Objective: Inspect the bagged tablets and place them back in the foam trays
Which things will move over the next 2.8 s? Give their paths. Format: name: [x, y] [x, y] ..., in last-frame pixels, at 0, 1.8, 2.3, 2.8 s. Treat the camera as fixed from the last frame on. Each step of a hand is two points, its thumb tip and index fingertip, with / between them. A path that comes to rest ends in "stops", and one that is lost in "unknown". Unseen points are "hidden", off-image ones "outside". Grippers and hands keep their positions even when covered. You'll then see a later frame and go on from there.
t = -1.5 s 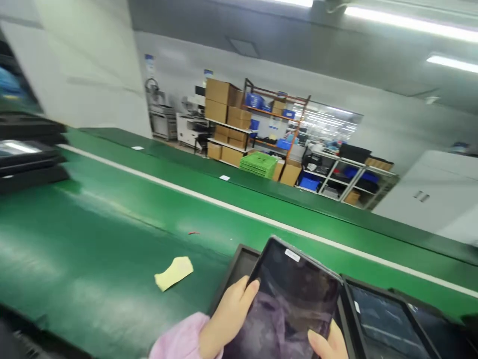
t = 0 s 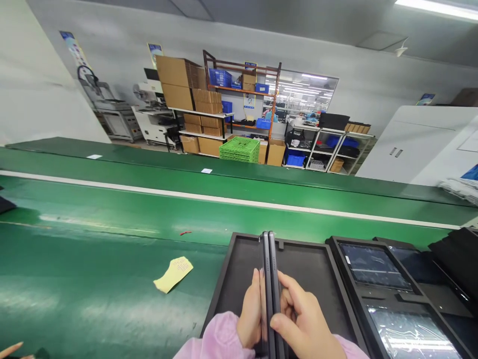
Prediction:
gray tablet in clear bag: [265, 294] [268, 312] [274, 310] [290, 281]
gray tablet in clear bag: [275, 294] [277, 313] [288, 315] hidden
right hand: [271, 316]/[267, 274] [276, 286]/[285, 308] [291, 295]/[276, 294] [318, 253]/[311, 247]

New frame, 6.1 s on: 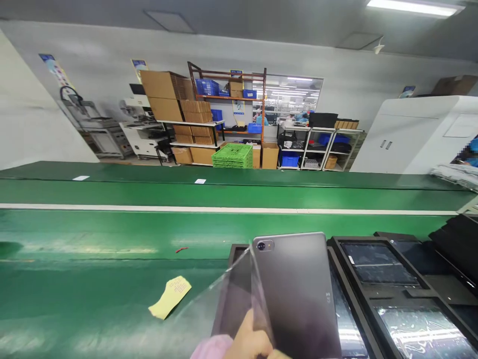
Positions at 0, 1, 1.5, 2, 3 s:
gray tablet in clear bag: [295, 296] [255, 304] [246, 284] [293, 243] [376, 257]
gray tablet in clear bag: [345, 319] [345, 319] [328, 303] [441, 323] [423, 318]
black foam tray: [288, 309] [288, 309] [286, 296] [355, 283] [398, 287]
black foam tray: hidden hidden hidden [317, 331] [285, 310]
left hand: [264, 349]/[267, 326] [263, 333]/[263, 296] unknown
right hand: [272, 334]/outside [274, 303]/[269, 286] [352, 314]/[353, 310] outside/[417, 346] unknown

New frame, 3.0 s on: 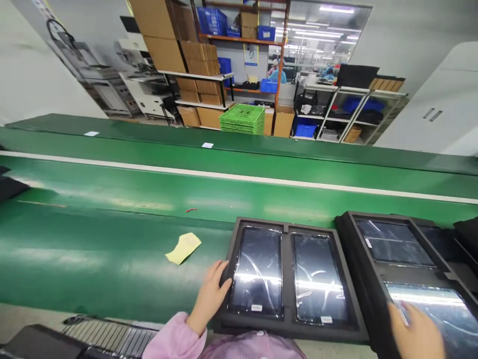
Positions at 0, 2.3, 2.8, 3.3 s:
black foam tray: [288, 277] [314, 270] stops
left hand: [227, 275]/[227, 261] [278, 272]/[284, 258] unknown

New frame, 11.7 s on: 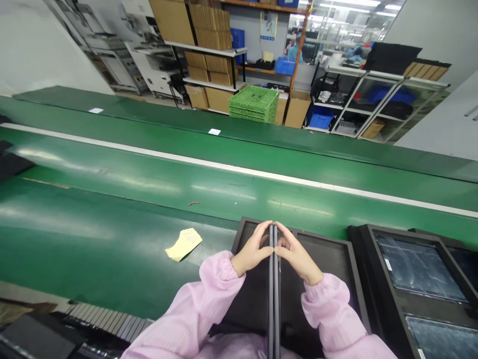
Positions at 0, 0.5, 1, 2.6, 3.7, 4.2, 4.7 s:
gray tablet in clear bag: [271, 289] [268, 289] [280, 325] [285, 277] outside outside [302, 302]
gray tablet in clear bag: [277, 289] [279, 308] outside [310, 313] hidden outside outside
left hand: [273, 246]/[273, 222] [259, 286]/[261, 260] [275, 251]/[289, 256] [276, 292]/[279, 262] [292, 278]/[300, 255] [277, 293]/[295, 294] [279, 345]/[280, 313]
right hand: [275, 246]/[276, 221] [283, 284]/[285, 258] [293, 245]/[290, 225] [298, 272]/[297, 250] [321, 289]/[308, 259] outside [373, 267]/[348, 263]

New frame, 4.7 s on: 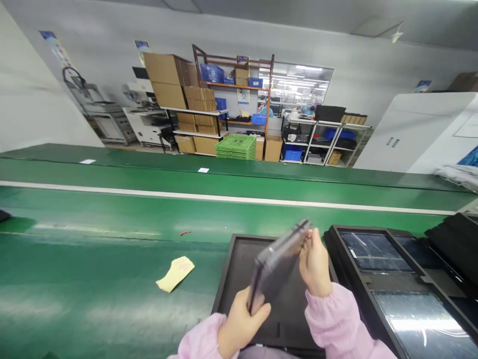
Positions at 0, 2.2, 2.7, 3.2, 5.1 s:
gray tablet in clear bag: [278, 264] [237, 281] [255, 269] [271, 271] [285, 233]
gray tablet in clear bag: [285, 269] [308, 278] [304, 270] [304, 270] [370, 282]
black foam tray: [278, 294] [278, 294] [278, 294] [278, 294] [321, 262]
left hand: [266, 302]/[266, 283] [222, 299]/[223, 289] [240, 295]/[239, 285] [247, 309]/[249, 294] [247, 241]/[240, 229]
right hand: [312, 228]/[301, 231] [288, 274]/[285, 271] unknown

